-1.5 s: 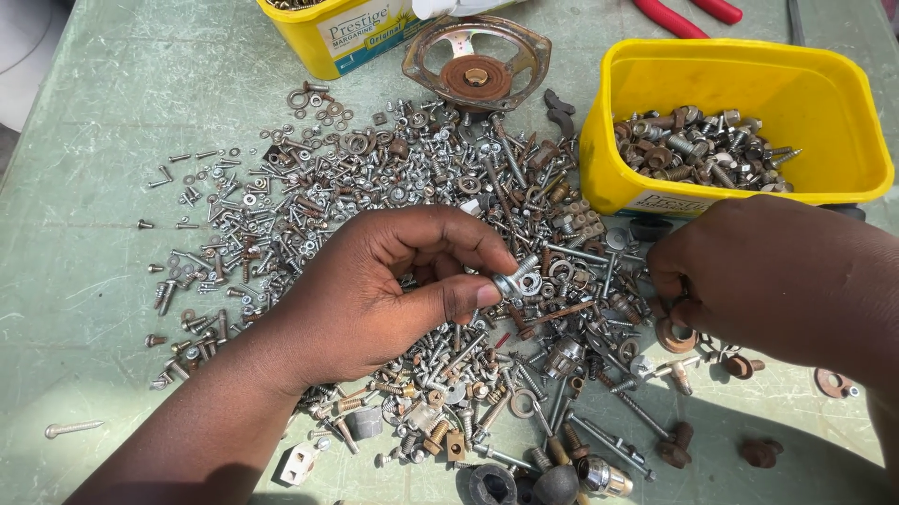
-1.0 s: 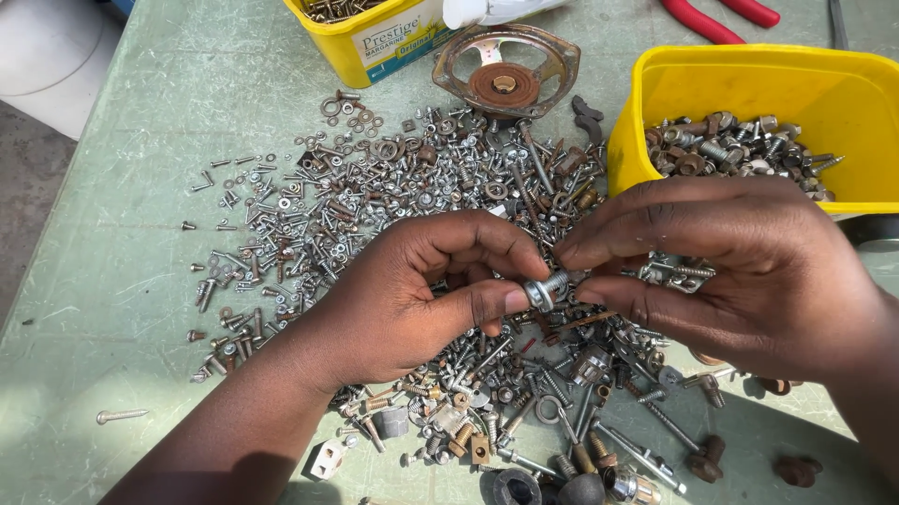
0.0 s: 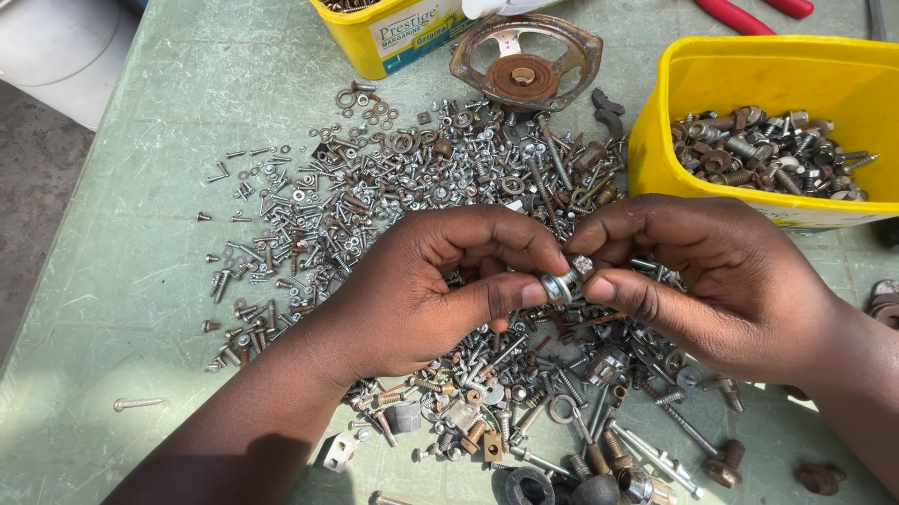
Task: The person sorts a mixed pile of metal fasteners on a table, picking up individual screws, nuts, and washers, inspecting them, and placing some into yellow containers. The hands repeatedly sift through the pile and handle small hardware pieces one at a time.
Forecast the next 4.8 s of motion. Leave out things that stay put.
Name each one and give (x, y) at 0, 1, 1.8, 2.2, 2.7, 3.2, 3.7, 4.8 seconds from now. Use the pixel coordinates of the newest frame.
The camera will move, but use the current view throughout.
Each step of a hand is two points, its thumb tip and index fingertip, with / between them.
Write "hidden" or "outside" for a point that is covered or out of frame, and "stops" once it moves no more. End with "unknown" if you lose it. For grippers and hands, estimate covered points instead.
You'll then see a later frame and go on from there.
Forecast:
silver bolt with washer: (560, 286) (566, 294) (567, 298) (568, 297) (577, 278) (567, 255) (566, 251) (573, 250)
small hex nut: (582, 265) (588, 273) (589, 283) (586, 288) (599, 274) (588, 261) (578, 251) (585, 249)
left hand: (546, 292)/(561, 269) (554, 298)/(571, 277) (553, 302)/(571, 281) (551, 300)/(569, 279) (562, 305)/(569, 242) (562, 276)/(569, 228) (550, 256)/(555, 226) (558, 261)/(558, 235)
right hand: (596, 287)/(573, 253) (608, 293)/(584, 276) (613, 297)/(581, 263) (593, 308)/(585, 284) (599, 296)/(593, 261) (583, 276)/(589, 249) (576, 274)/(576, 233) (591, 265)/(599, 232)

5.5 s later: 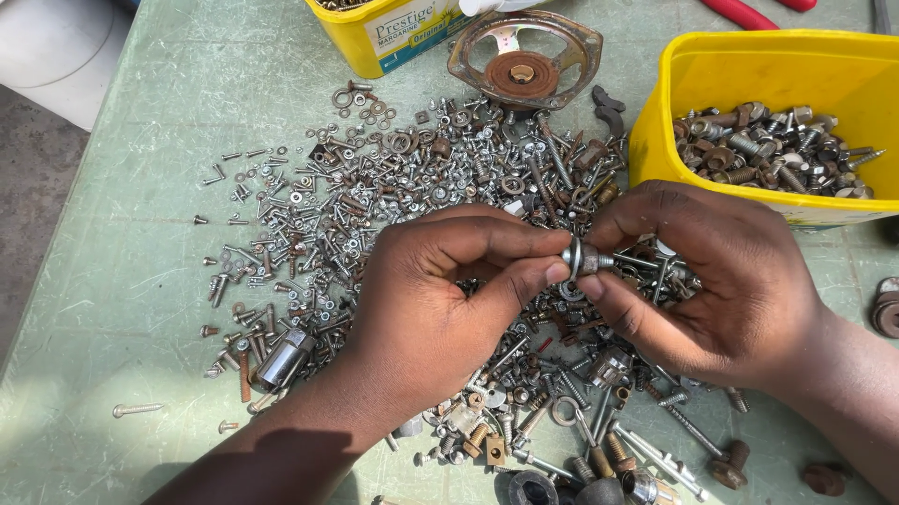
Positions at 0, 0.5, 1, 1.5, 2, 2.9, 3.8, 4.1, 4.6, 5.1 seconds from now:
silver bolt with washer: (580, 260) (575, 264) (585, 271) (575, 257) (570, 247) (562, 264) (587, 278) (570, 254) (575, 269) (573, 263)
left hand: (562, 267)/(564, 240) (558, 267)/(559, 247) (571, 277)/(574, 259) (561, 270)/(565, 236) (555, 260)/(553, 239) (553, 277)/(513, 292) (565, 264)/(537, 327) (549, 249)/(518, 293) (568, 280)/(534, 300) (557, 263)/(527, 291)
right hand: (590, 280)/(596, 241) (583, 287)/(595, 244) (593, 293)/(599, 253) (595, 267)/(569, 250) (584, 272)/(581, 227) (582, 278)/(568, 296) (604, 264)/(579, 251) (607, 279)/(581, 224) (613, 256)/(589, 256) (589, 288)/(586, 237)

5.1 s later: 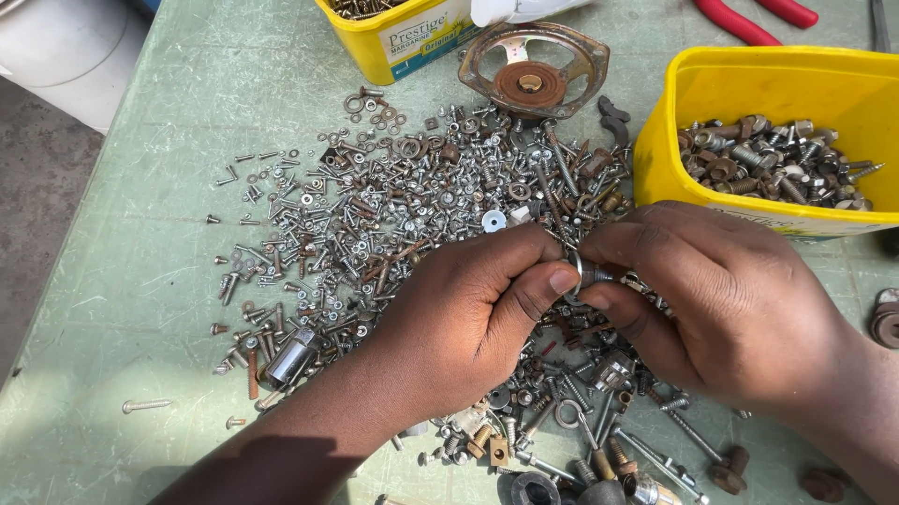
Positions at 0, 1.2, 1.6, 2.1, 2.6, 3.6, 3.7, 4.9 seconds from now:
left hand: (567, 272)/(535, 299) (520, 279)/(500, 278) (531, 301)/(522, 292) (533, 280)/(529, 271) (541, 289)/(535, 282) (552, 304)/(538, 297) (551, 307)/(536, 300) (597, 303)/(593, 278)

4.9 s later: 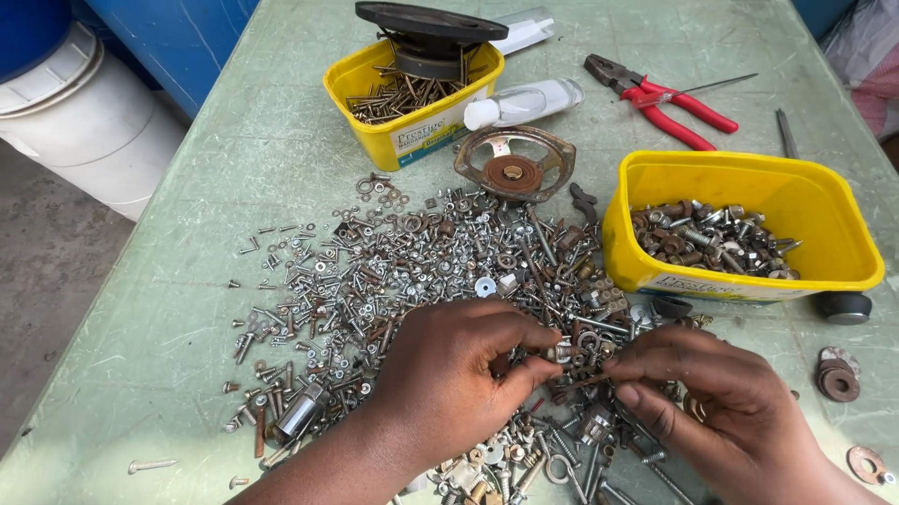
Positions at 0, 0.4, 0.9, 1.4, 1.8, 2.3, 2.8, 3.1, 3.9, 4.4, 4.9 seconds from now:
short rusty threaded fitting: (562, 352) (573, 331) (538, 312) (507, 279) (496, 301) (492, 373) stops
rusty screw: hidden hidden hidden hidden hidden hidden (530, 329) (526, 324) (535, 315) (544, 313) (530, 304)
left hand: (564, 363)/(559, 341) (581, 358)/(562, 334) (548, 333)/(535, 312) (516, 296)/(499, 277) (503, 325)/(502, 303) (525, 347)/(516, 327) (517, 331)/(525, 328) (512, 326)/(518, 319) (520, 316)/(517, 314) (529, 326)/(525, 301) (532, 324)/(534, 295)
right hand: (626, 392)/(607, 365) (607, 365)/(591, 328) (557, 325)/(531, 300) (593, 324)/(580, 315) (581, 373)/(592, 372) (567, 377)/(562, 369) (537, 352)/(534, 322) (536, 341)/(529, 312) (553, 328)/(540, 301) (555, 316)/(535, 291) (546, 305)/(538, 279)

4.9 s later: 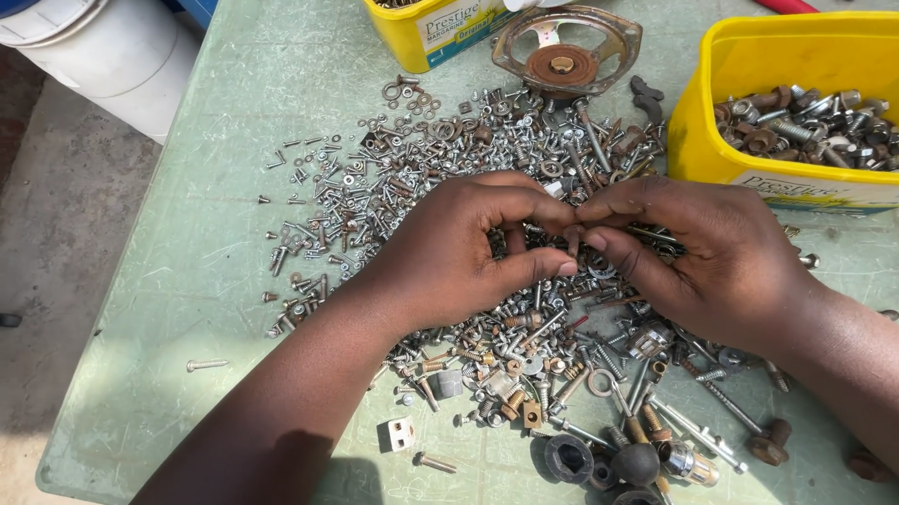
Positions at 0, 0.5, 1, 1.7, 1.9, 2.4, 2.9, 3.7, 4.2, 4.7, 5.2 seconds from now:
rusty screw: (573, 241) (461, 160) (424, 151) hidden hidden hidden hidden hidden hidden hidden hidden
left hand: (575, 266)/(578, 231) (468, 190)/(440, 151) (447, 185)/(456, 150) (233, 6)/outside (250, 37)/(255, 15) (280, 95)/(296, 89) (392, 151)/(405, 139) (360, 156)/(374, 144) (303, 174)/(302, 185) (294, 180)/(323, 173) (297, 181)/(325, 174)
right hand: (593, 243)/(584, 211) (576, 295)/(520, 268) (552, 306)/(514, 281) (501, 237)/(470, 214) (441, 185)/(415, 166) (465, 186)/(437, 162) (551, 175)/(515, 162) (520, 195)/(500, 176) (524, 205)/(509, 177) stops

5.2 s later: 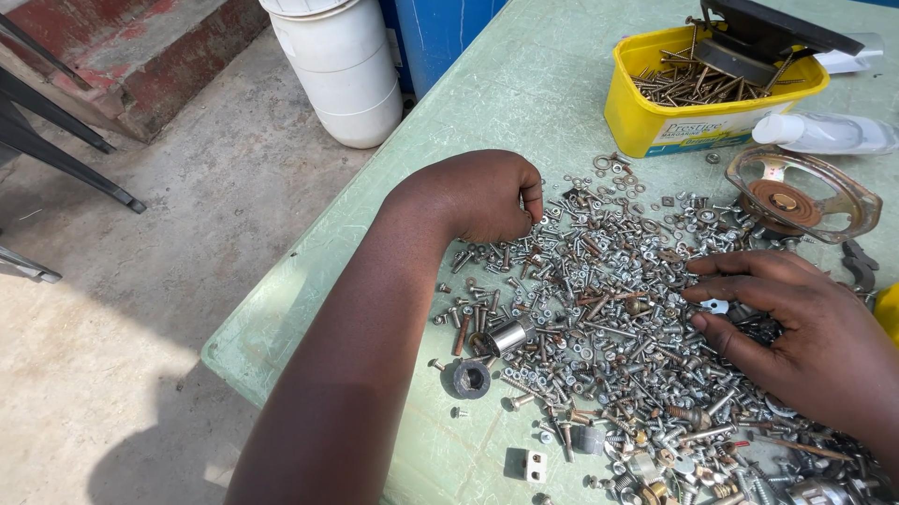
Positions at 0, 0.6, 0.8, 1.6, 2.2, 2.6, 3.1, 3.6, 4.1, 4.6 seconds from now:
bright flat washer: (715, 304) (715, 304) (715, 304) (715, 304) (715, 304) (715, 304) (689, 296) (674, 296) (659, 297) (659, 297)
left hand: (517, 223)/(535, 225) (517, 225)/(536, 226) (516, 226)/(537, 227) (519, 228)/(536, 231) (530, 237)/(538, 234) (545, 238)/(538, 242) (606, 264)/(599, 269) (609, 264)/(604, 275) (655, 270)/(652, 278) (634, 277)/(635, 279)
right hand: (698, 325)/(687, 293) (696, 324)/(684, 292) (694, 323)/(683, 289) (695, 324)/(684, 297) (697, 323)/(683, 297) (781, 299)/(724, 277) (616, 361)/(705, 273) (633, 376)/(624, 309) (619, 412)/(600, 373) (712, 401)/(703, 308)

